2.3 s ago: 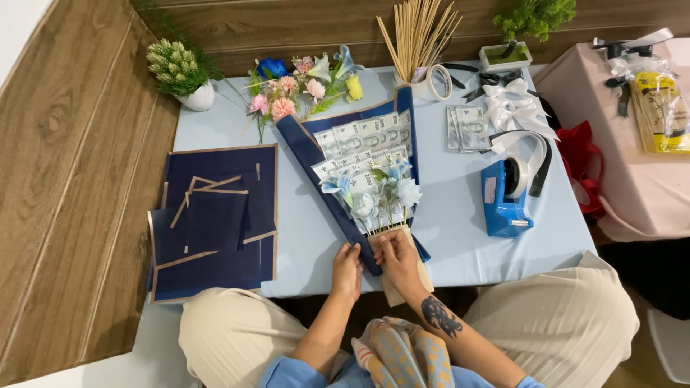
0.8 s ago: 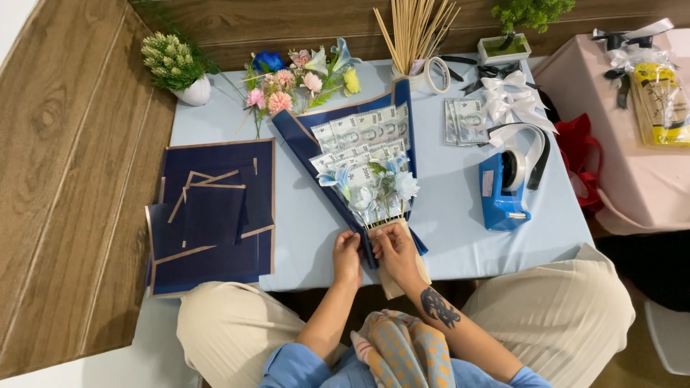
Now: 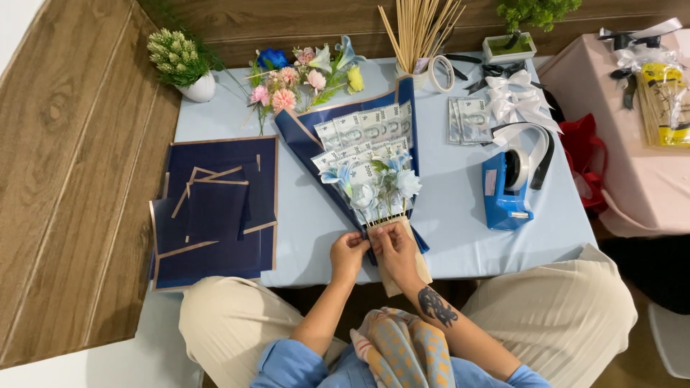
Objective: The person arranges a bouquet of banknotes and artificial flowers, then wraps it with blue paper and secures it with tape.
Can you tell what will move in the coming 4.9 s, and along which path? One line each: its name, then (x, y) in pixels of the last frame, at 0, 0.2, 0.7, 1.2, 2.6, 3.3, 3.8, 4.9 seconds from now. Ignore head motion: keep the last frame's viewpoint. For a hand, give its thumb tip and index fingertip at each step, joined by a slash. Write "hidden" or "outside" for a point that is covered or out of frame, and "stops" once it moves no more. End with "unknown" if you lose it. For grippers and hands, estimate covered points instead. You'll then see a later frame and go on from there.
right hand: (380, 229)/(378, 234) (381, 228)/(380, 234) (382, 228)/(379, 233) (379, 228)/(377, 234) (376, 247)/(375, 241) (384, 239)/(393, 232) (384, 239)/(393, 232) (402, 234)/(401, 229)

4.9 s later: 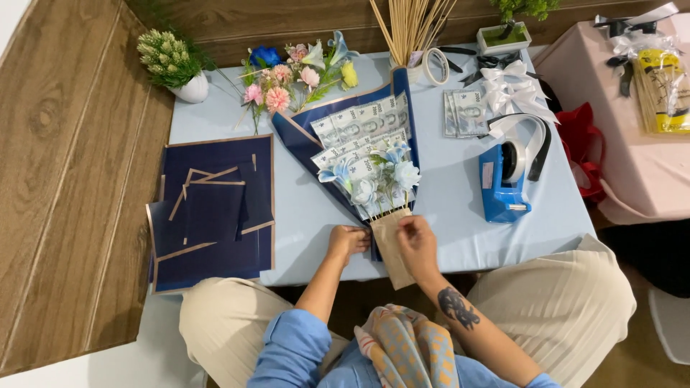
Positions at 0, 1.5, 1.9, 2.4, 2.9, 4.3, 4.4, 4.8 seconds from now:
banknote and flower bouquet in blue paper: (369, 168) (371, 182) (372, 180) (380, 176) (373, 175) (380, 163) (395, 160) (407, 154)
left hand: (369, 235)/(368, 231) (377, 248)/(358, 245) (376, 252)/(362, 242) (252, 125)/(227, 122) (266, 118)/(250, 116) (233, 56)/(226, 77) (219, 45)/(220, 67) (236, 203)/(219, 198)
right hand: (401, 230)/(399, 225) (393, 245)/(405, 230) (393, 256)/(404, 233) (435, 257)/(437, 231) (434, 261)/(437, 232) (437, 269)/(442, 235) (437, 260)/(450, 248) (424, 235)/(438, 211)

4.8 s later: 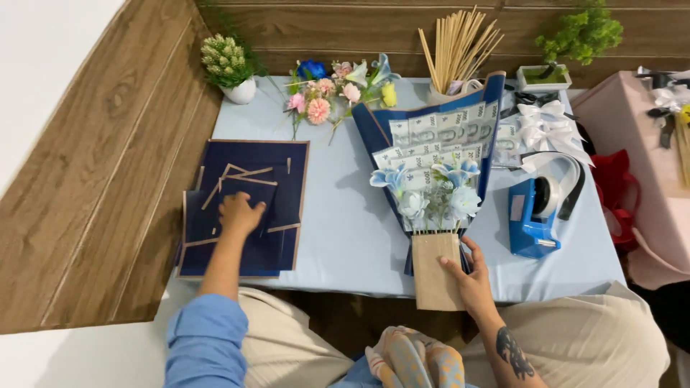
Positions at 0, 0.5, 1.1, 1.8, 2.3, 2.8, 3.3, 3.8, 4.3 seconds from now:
large blue gold-edged wrapping sheet: (251, 202) (251, 202) (247, 197) (281, 201) (279, 195) (308, 194) (306, 189) (311, 196) (338, 197)
stack of smaller blue paper pieces: (238, 221) (238, 221) (238, 213) (265, 222) (258, 214) (283, 216) (272, 212) (225, 218) (227, 222)
left hand: (263, 204)/(248, 198) (291, 221)/(265, 207) (216, 206)/(182, 211) (224, 219)/(216, 216) (235, 209)/(226, 215) (283, 198)/(249, 174) (334, 203)/(331, 183) (360, 218)/(360, 195) (303, 195)/(289, 179)
right hand: (445, 258)/(461, 237) (364, 217)/(364, 215) (297, 170)/(299, 169) (334, 183)/(335, 179) (311, 159)/(309, 161) (364, 195)/(372, 176) (360, 199)/(362, 181) (361, 204)/(362, 186) (388, 205)/(393, 184)

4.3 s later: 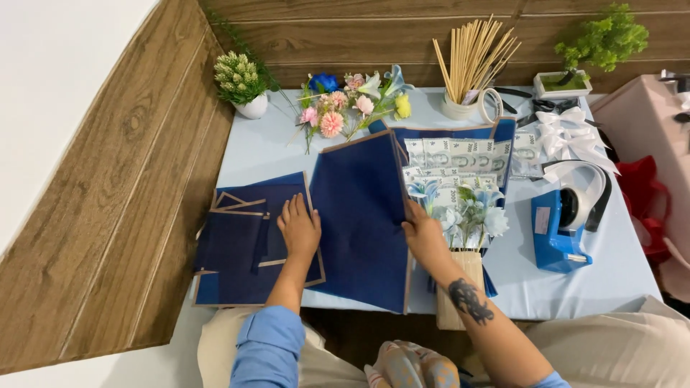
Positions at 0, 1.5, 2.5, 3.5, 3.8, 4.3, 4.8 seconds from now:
large blue gold-edged wrapping sheet: (356, 221) (267, 238) (286, 242) (251, 221) (276, 213) (327, 243) (326, 239)
large blue gold-edged wrapping sheet: (360, 223) (343, 236) (349, 242) (343, 240) (344, 240) (352, 235) hidden
stack of smaller blue paper pieces: (240, 244) (213, 264) stops
left hand: (315, 212)/(300, 195) (233, 219)/(225, 220) (284, 232)/(266, 226) (245, 215)/(229, 209) (286, 214)/(270, 194) (338, 235)/(305, 223) (375, 264)/(361, 241)
right hand: (403, 222)/(407, 200) (399, 234)/(397, 216) (347, 270)/(354, 242) (383, 236)/(397, 210) (375, 231)/(387, 211) (389, 248)/(396, 228) (389, 253)/(380, 240)

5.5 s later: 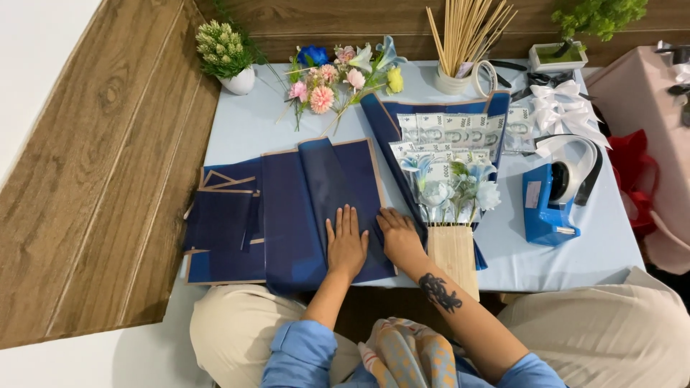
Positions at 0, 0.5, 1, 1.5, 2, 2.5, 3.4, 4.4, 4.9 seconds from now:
small piece of clear tape: hidden hidden hidden hidden hidden (563, 231) (562, 270) (378, 209) (375, 211)
left hand: (366, 231)/(354, 211) (369, 237)/(354, 214) stops
right hand: (388, 232)/(378, 218) (378, 239)/(378, 219) (505, 228)/(506, 226) (582, 225)/(569, 225) (569, 221)/(562, 227) (573, 232)/(573, 237) (552, 247)/(557, 249) (387, 239)/(376, 210) (386, 241)/(377, 212)

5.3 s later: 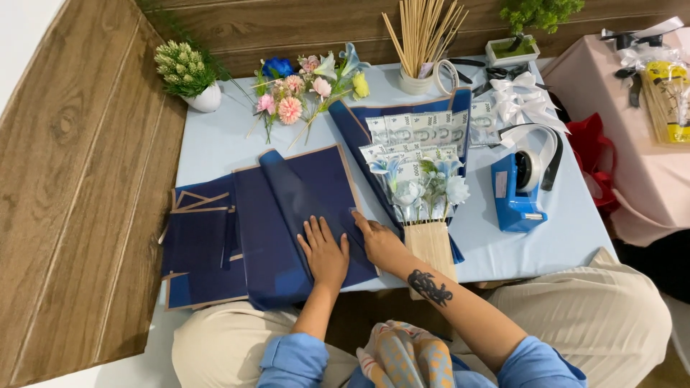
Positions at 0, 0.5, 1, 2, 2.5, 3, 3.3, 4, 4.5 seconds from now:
large blue gold-edged wrapping sheet: (300, 224) (299, 225) (298, 223) (298, 225) (286, 226) (263, 231) (267, 239) (258, 235) (261, 230)
large blue gold-edged wrapping sheet: hidden hidden hidden hidden (318, 219) (333, 206) (315, 220) stops
small piece of clear tape: (353, 211) (350, 213) (340, 219) (338, 223) (318, 225) (287, 232) (291, 241) (287, 237) (284, 234)
left hand: (344, 235)/(321, 220) (352, 242)/(330, 224) (357, 243)/(329, 223) (350, 239)/(326, 219) (291, 230)/(262, 217) (256, 240)/(229, 232) (258, 252)/(231, 248) (299, 239)/(284, 224) (320, 242)/(310, 227)
right hand: (368, 237)/(355, 212) (363, 237)/(353, 214) (338, 215)/(338, 216) (347, 211)/(354, 203) (355, 208)/(353, 206) (367, 180)/(368, 177) (333, 201)/(324, 189) (332, 236)/(329, 216) (330, 228)/(333, 205)

